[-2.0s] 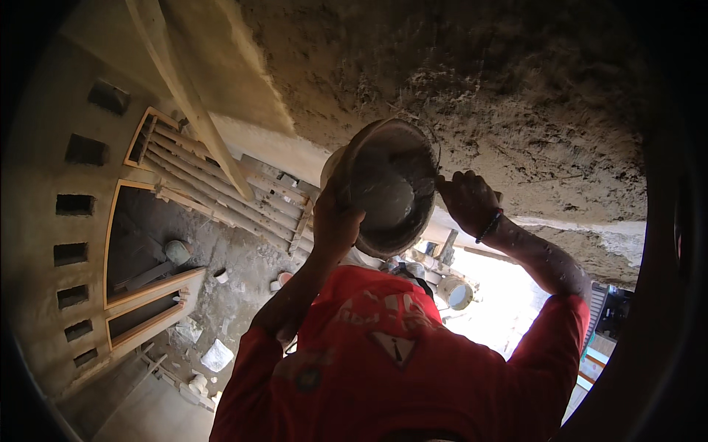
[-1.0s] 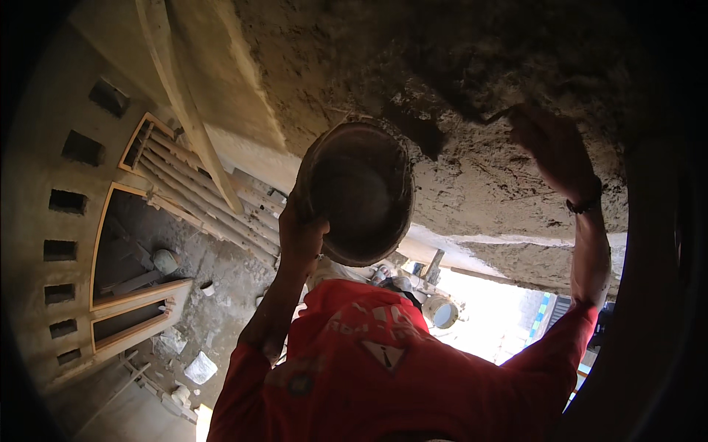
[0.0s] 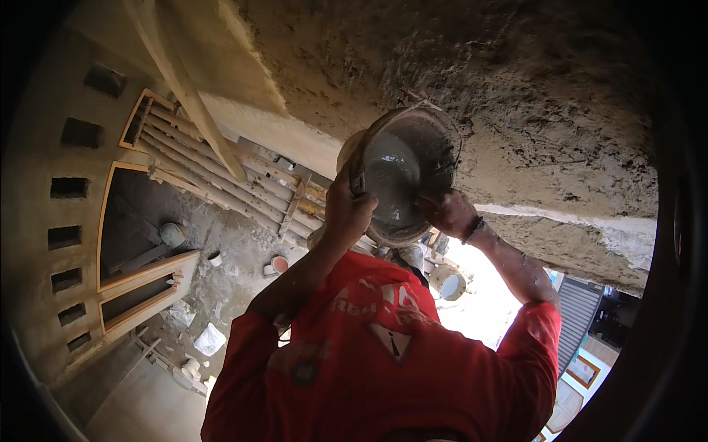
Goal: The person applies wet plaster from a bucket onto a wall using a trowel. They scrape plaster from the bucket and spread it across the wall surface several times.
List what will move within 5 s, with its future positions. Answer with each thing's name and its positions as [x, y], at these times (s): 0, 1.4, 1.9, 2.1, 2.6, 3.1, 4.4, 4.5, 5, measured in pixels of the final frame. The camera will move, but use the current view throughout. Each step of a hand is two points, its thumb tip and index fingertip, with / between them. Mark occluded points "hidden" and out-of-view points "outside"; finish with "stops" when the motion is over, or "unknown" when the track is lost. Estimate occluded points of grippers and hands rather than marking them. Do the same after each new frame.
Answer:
round plaster bucket with wire handle: [399, 177] [392, 189] [367, 184] [348, 188] [334, 210] [353, 192] [295, 193] [303, 186] [325, 167]
metal plastering trowel: [409, 193] [414, 173] [386, 198] [373, 185] [470, 80] [380, 161] [424, 66] [377, 104] [363, 161]
left hand: [370, 199]/[364, 160] [375, 213]/[353, 177] [351, 219]/[328, 183] [335, 224]/[309, 193] [325, 241]/[302, 218] [347, 219]/[320, 189] [289, 223]/[266, 204] [295, 217]/[273, 197] [321, 197]/[292, 165]
right hand: [425, 210]/[421, 194] [446, 191]/[435, 178] [416, 207]/[407, 192] [424, 195]/[415, 177] [491, 105]/[484, 84] [414, 170]/[402, 161] [460, 78]/[454, 62] [435, 124]/[429, 102] [387, 163]/[382, 157]

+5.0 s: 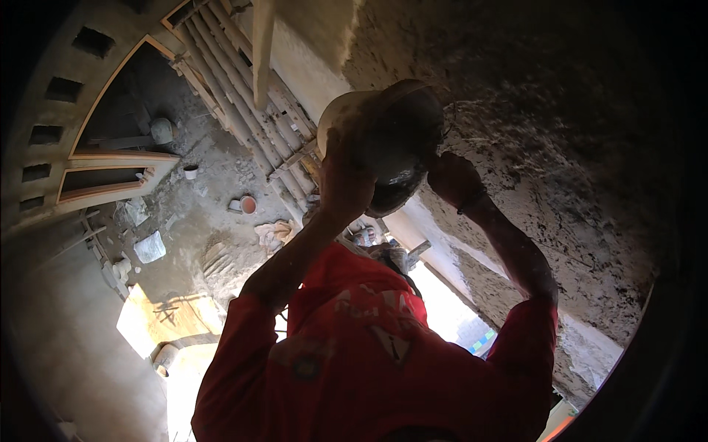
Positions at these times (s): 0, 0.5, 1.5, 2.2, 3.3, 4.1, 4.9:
round plaster bucket with wire handle: [384, 144] [362, 124] [341, 119] [338, 95] [341, 88] [333, 51] [344, 70]
metal plastering trowel: [409, 156] [378, 147] [395, 113] [348, 116] [386, 85] [354, 65] [428, 67]
left hand: [364, 169]/[352, 122] [329, 150]/[317, 114] [315, 144]/[304, 108] [304, 124]/[294, 85] [310, 111]/[301, 71] [284, 88]/[279, 46] [302, 93]/[300, 57]
right hand: [430, 171]/[429, 163] [404, 168]/[402, 154] [434, 141]/[426, 124] [374, 137]/[373, 124] [421, 106]/[418, 95] [400, 91]/[396, 71] [479, 93]/[481, 78]

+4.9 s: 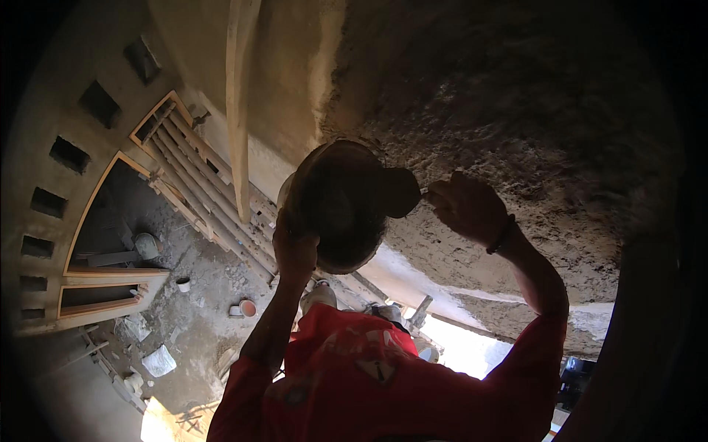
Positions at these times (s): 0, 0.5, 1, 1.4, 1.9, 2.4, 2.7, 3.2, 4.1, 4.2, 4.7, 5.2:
round plaster bucket with wire handle: [335, 207] [372, 195] [347, 179] [327, 177] [350, 184] [367, 187] [354, 175] [295, 170] [331, 173] [332, 174] [313, 169] [277, 194]
metal plastering trowel: [398, 192] [389, 218] [368, 193] [463, 73] [412, 171] [380, 207] [357, 196] [352, 142] [355, 177] [355, 181] [328, 186] [379, 34]
left hand: [309, 234]/[297, 202] [343, 225]/[333, 177] [311, 218]/[299, 173] [292, 217]/[277, 178] [320, 214]/[307, 177] [334, 218]/[319, 167] [316, 210]/[304, 164] [267, 215]/[248, 173] [304, 215]/[283, 162] [304, 215]/[283, 162] [280, 213]/[264, 175] [257, 239]/[238, 206]
right hand: [439, 200]/[437, 186] [403, 225]/[400, 214] [415, 211]/[414, 192] [528, 97]/[517, 84] [453, 181]/[454, 174] [397, 214]/[398, 208] [389, 210]/[385, 198] [427, 138]/[422, 134] [377, 185]/[380, 179] [375, 189]/[379, 183] [377, 200]/[370, 179] [422, 56]/[424, 49]

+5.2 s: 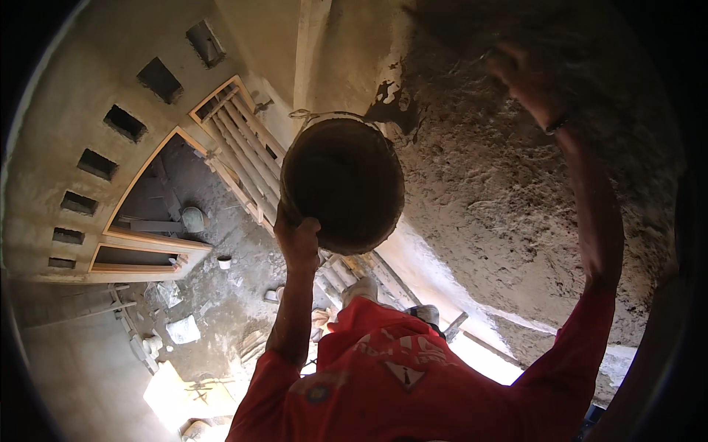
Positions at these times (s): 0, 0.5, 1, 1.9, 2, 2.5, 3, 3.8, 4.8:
round plaster bucket with wire handle: [342, 185] [376, 192] [408, 185] [333, 195] [333, 204] [370, 192] [371, 180] [309, 203] [363, 175]
metal plastering trowel: [454, 42] [437, 204] [422, 209] [404, 161] [478, 99] [412, 187] [385, 213] [400, 116] [380, 186]
left hand: [316, 225]/[301, 191] [347, 223]/[337, 185] [378, 222]/[373, 172] [307, 232]/[294, 207] [311, 238]/[297, 212] [346, 227]/[329, 188] [348, 222]/[342, 180] [292, 238]/[276, 219] [341, 219]/[317, 194]
right hand: [493, 69]/[495, 62] [477, 204]/[477, 193] [434, 217]/[437, 207] [456, 178]/[454, 172] [489, 135]/[491, 123] [444, 204]/[443, 195] [401, 224]/[401, 214] [439, 125]/[441, 120] [394, 218]/[397, 208]

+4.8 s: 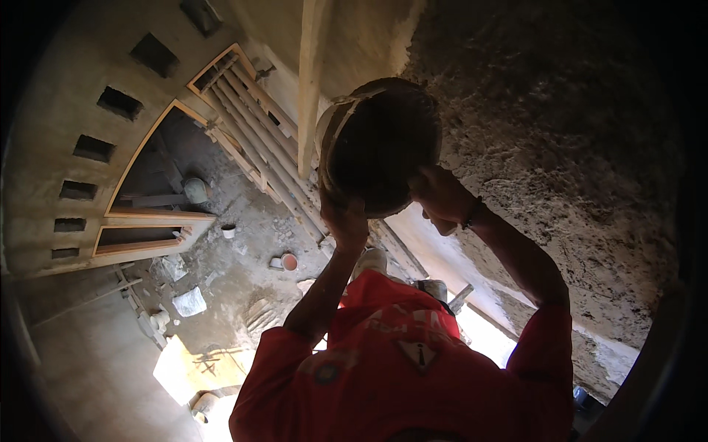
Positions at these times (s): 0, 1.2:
round plaster bucket with wire handle: [379, 148] [415, 158]
metal plastering trowel: [396, 160] [420, 134]
left hand: [356, 197]/[329, 168] [373, 194]/[363, 156]
right hand: [411, 195]/[414, 184] [447, 189]/[436, 167]

